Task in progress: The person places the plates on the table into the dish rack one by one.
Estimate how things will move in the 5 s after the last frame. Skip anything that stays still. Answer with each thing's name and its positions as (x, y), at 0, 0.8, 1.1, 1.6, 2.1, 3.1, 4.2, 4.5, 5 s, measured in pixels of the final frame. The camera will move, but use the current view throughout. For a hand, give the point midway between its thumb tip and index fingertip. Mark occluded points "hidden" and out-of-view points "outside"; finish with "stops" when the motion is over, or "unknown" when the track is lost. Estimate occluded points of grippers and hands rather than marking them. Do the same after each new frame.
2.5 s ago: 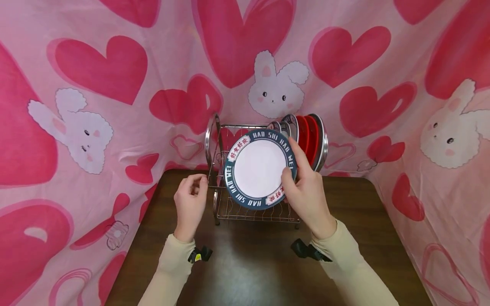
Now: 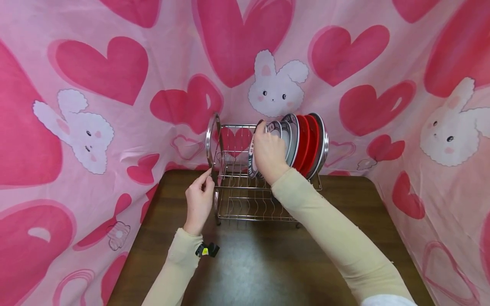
right hand: (261, 128) (269, 126) (268, 128) (268, 128) (275, 140) (306, 182) (304, 207) (302, 208) (295, 215)

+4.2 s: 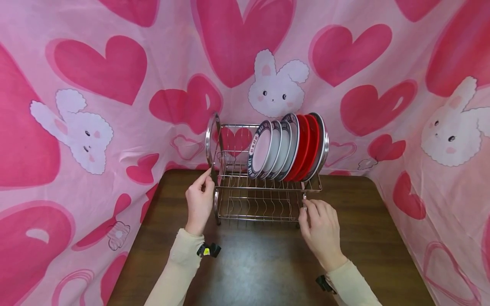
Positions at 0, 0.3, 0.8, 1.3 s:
right hand: (305, 207) (302, 208) (295, 215) unknown

